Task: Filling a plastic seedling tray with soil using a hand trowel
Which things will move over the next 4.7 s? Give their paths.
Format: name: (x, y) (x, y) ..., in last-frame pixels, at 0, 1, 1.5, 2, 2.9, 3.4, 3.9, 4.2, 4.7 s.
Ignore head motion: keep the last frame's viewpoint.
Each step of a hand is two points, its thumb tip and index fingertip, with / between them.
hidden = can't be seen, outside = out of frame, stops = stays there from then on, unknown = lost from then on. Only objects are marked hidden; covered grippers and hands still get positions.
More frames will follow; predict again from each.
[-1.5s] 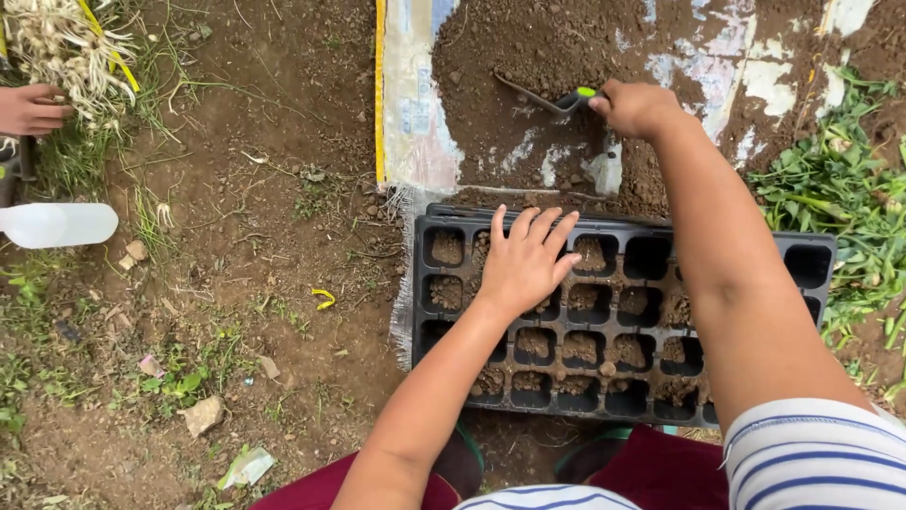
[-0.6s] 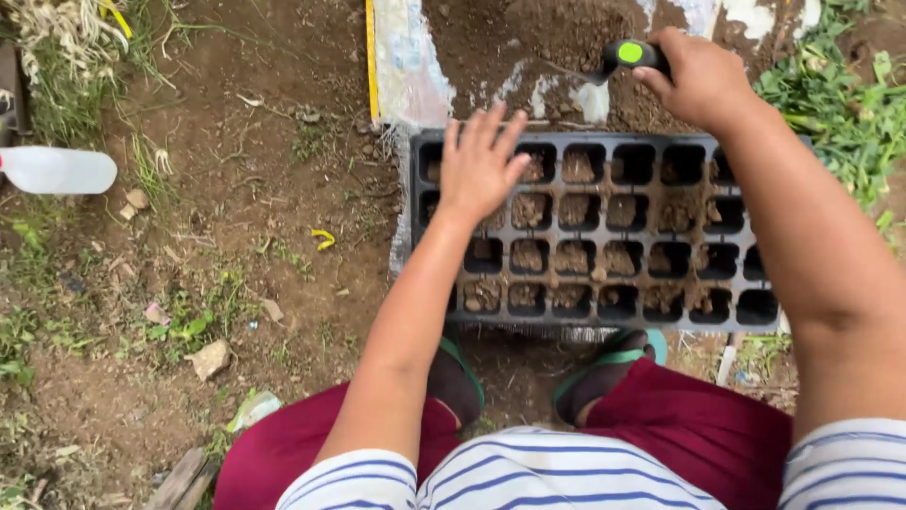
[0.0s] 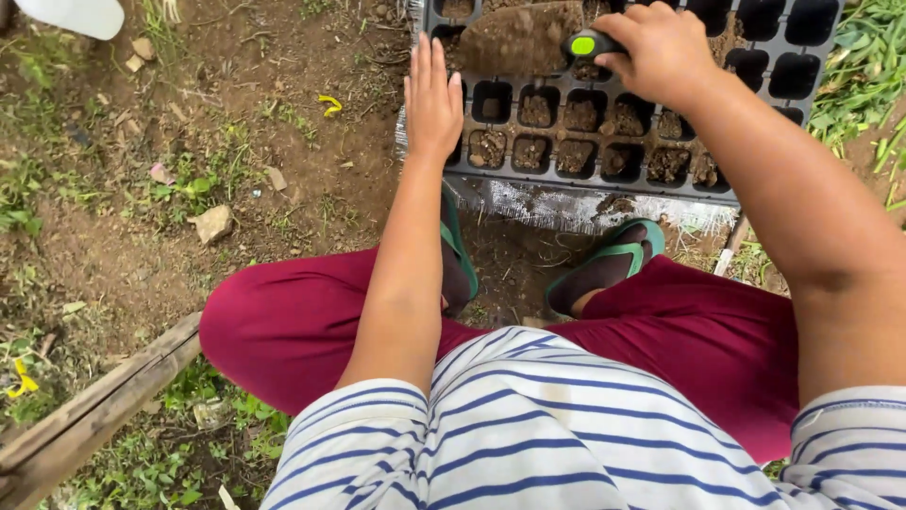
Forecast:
black hand trowel with green dot: (549, 42) (533, 74) (546, 63) outside outside outside (578, 23) (521, 81) (501, 82)
left hand: (454, 76)/(436, 41) (444, 101)/(433, 64) (506, 113)/(474, 80) (559, 69)/(557, 18) (547, 22)/outside (550, 37)/outside (432, 75)/(414, 47) (414, 124)/(409, 105) (413, 123)/(410, 103)
right hand: (606, 56)/(602, 22) (589, 94)/(570, 58) (596, 83)/(589, 58) outside outside outside (635, 48)/(623, 16) (573, 97)/(564, 65) (551, 94)/(545, 67)

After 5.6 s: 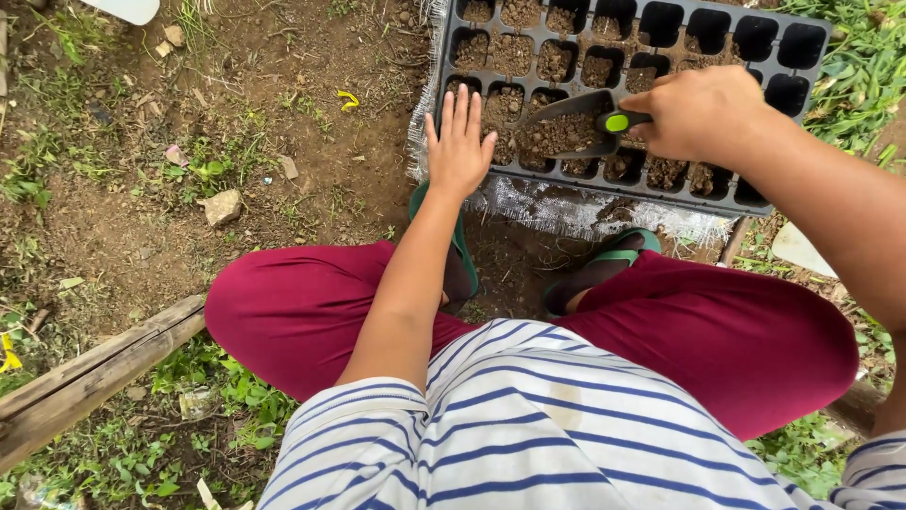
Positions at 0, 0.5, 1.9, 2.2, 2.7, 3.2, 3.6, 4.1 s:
black hand trowel with green dot: (587, 125) (598, 71) outside outside outside outside (669, 48) (634, 35)
left hand: (493, 133)/(474, 94) (539, 139)/(508, 96) (540, 30)/outside (539, 27)/outside (538, 22)/outside (525, 2)/outside (447, 40)/(436, 18) (442, 51)/(427, 32)
right hand: (638, 136)/(632, 102) (651, 86)/(648, 58) outside outside outside outside (717, 62)/(729, 34) (675, 46)/(691, 24)

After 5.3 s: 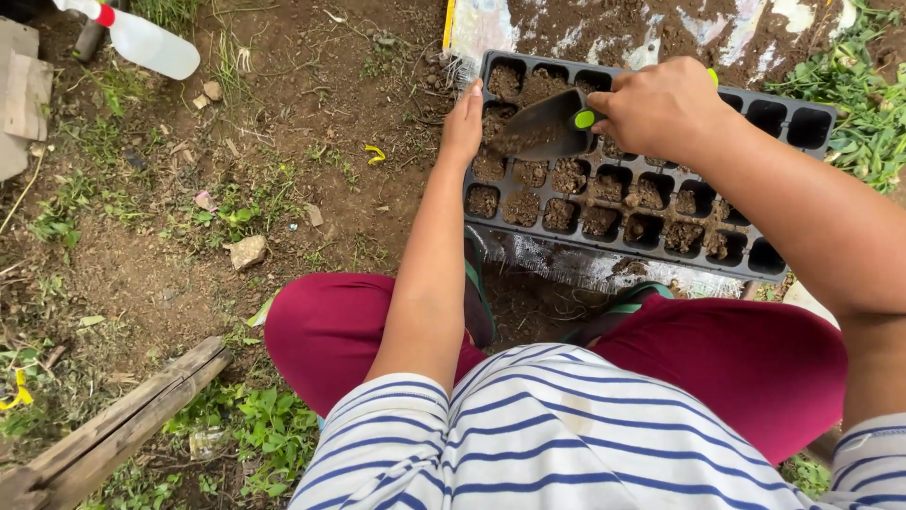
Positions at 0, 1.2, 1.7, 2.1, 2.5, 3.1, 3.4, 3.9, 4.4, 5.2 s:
black hand trowel with green dot: (558, 123) (716, 46) (715, 23) outside outside outside outside (684, 89) (655, 102) (664, 105)
left hand: (476, 91)/(480, 82) (600, 118)/(592, 75) (602, 128)/(605, 78) (560, 84)/(559, 35) (558, 86)/(554, 40) (559, 95)/(557, 50) (562, 91)/(560, 46) (570, 97)/(569, 69) (554, 89)/(561, 66) (572, 135)/(560, 90)
right hand: (596, 126)/(604, 98) (754, 97)/(761, 68) (749, 40)/(766, 33) outside outside outside outside (733, 127)/(722, 104) (710, 133)/(701, 97) (710, 141)/(705, 107)

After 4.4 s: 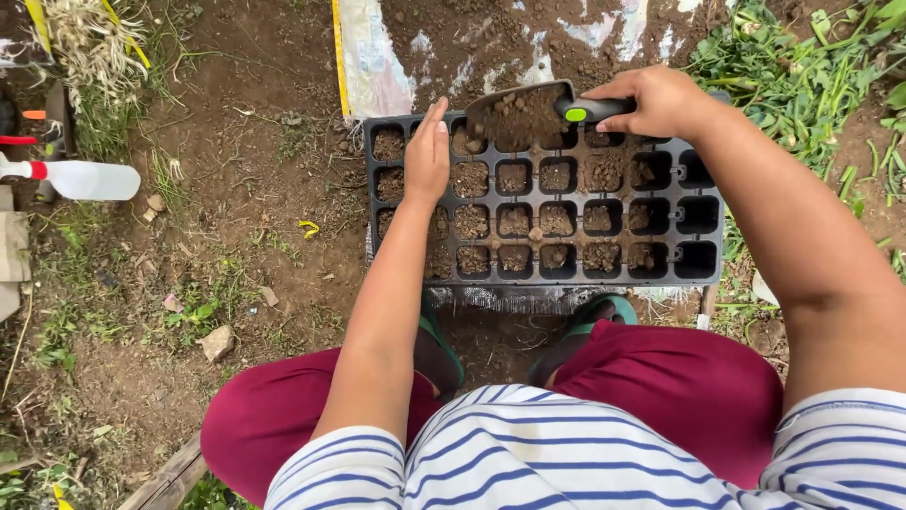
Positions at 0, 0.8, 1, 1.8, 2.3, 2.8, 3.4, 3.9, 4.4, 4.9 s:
black hand trowel with green dot: (546, 112) (555, 113) (559, 119) (488, 79) (415, 45) (439, 4) outside (593, 135) (583, 181) (588, 212)
left hand: (442, 126)/(447, 101) (485, 159)/(458, 121) (508, 155)/(485, 119) (511, 117)/(504, 83) (495, 116)/(486, 88) (496, 111)/(486, 82) (498, 107)/(500, 84) (458, 169)/(442, 141) (480, 218)/(465, 187) (501, 225)/(488, 191)
right hand: (606, 130)/(588, 98) (609, 137)/(593, 107) (608, 147)/(599, 120) (512, 76)/(530, 75) (436, 46)/(456, 56) (457, 14)/(482, 10) (517, 4)/outside (635, 152)/(648, 120) (634, 189)/(638, 157) (640, 221)/(641, 187)

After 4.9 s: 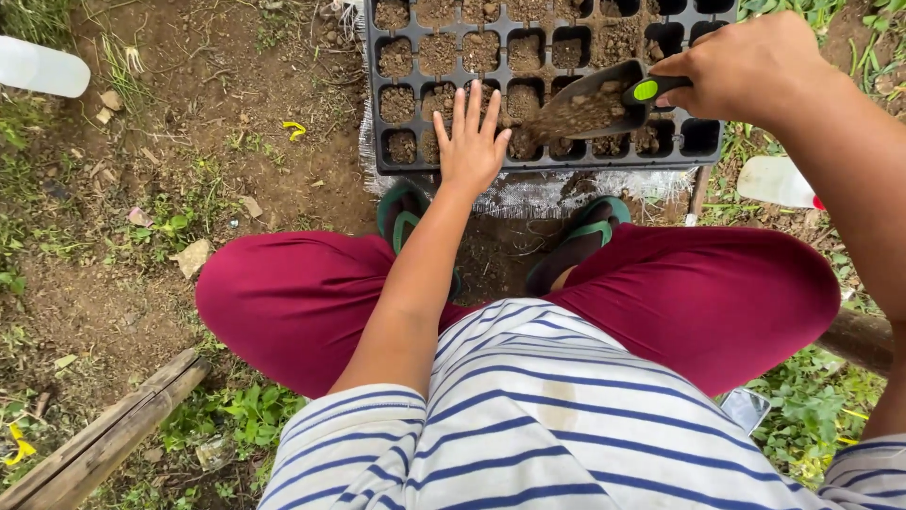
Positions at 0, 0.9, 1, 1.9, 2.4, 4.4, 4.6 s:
black hand trowel with green dot: (612, 99) outside outside outside outside outside outside
white woven sack with yellow edge: (538, 193) (538, 193) (538, 193) outside outside outside outside
left hand: (508, 130)/(494, 91) (551, 88)/(533, 44) (539, 73)/(522, 26) outside outside outside outside
right hand: (670, 103)/(671, 68) (660, 9)/outside (673, 31)/outside outside outside outside unknown

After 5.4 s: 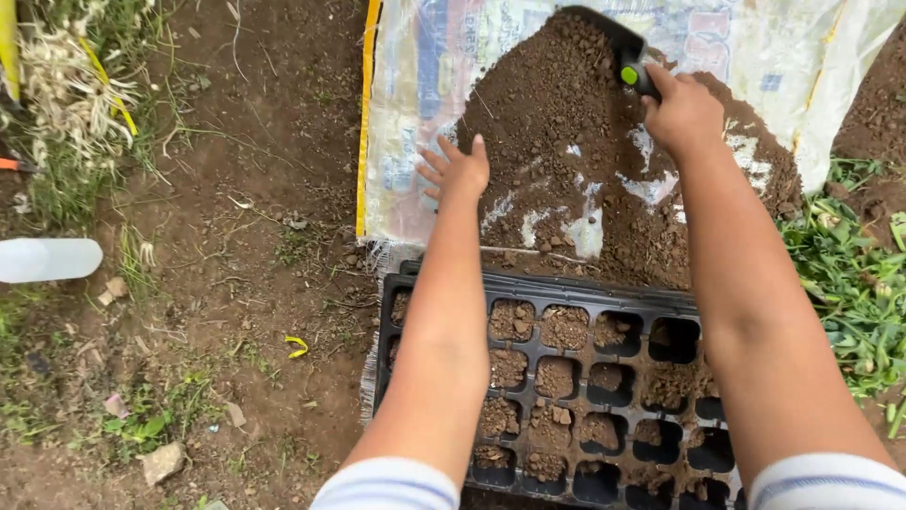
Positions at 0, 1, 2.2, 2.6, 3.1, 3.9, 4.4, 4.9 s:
black hand trowel with green dot: (617, 51) (631, 155) (730, 419) (767, 413) (794, 433) (862, 418) (797, 380) (632, 228)
left hand: (475, 140)/(440, 138) (456, 130)/(468, 123) (609, 414)/(595, 371) (610, 411)/(596, 369) (662, 410)/(648, 366) (738, 357)/(777, 331) (623, 352)/(623, 319) (633, 349)/(634, 307)
right hand: (653, 100)/(648, 68) (662, 202)/(657, 172) (750, 476)/(762, 445) (792, 468)/(814, 443) (798, 492)/(827, 468) (843, 493)/(884, 474) (798, 454)/(833, 435) (670, 247)/(683, 238)

